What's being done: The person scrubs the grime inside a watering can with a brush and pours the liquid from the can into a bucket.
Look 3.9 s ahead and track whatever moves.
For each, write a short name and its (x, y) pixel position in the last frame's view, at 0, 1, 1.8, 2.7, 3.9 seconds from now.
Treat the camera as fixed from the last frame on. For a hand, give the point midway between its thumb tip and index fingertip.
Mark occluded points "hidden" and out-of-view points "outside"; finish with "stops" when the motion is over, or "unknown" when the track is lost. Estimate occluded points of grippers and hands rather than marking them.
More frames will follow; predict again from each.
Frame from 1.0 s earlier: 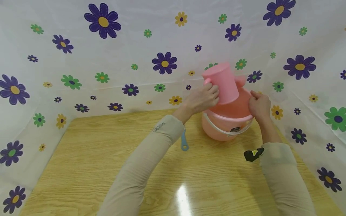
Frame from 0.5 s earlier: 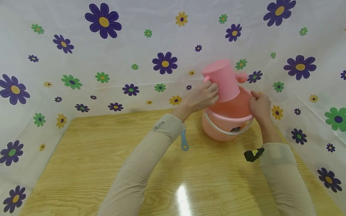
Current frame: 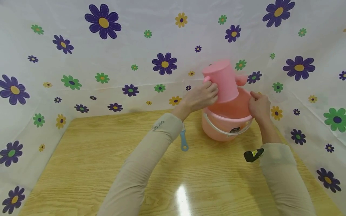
pink watering can: (222, 82) (221, 88) (214, 87) (205, 88) (183, 90)
left hand: (204, 93) (202, 97) (199, 100) (198, 103) (184, 103)

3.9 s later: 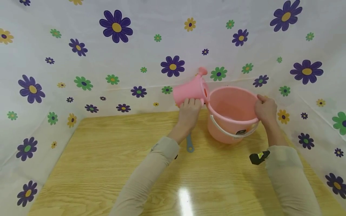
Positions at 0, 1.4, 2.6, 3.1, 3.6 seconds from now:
pink watering can: (190, 92) (182, 111) (142, 120) (133, 123) hidden
left hand: (191, 105) (180, 120) (138, 122) (128, 126) unknown

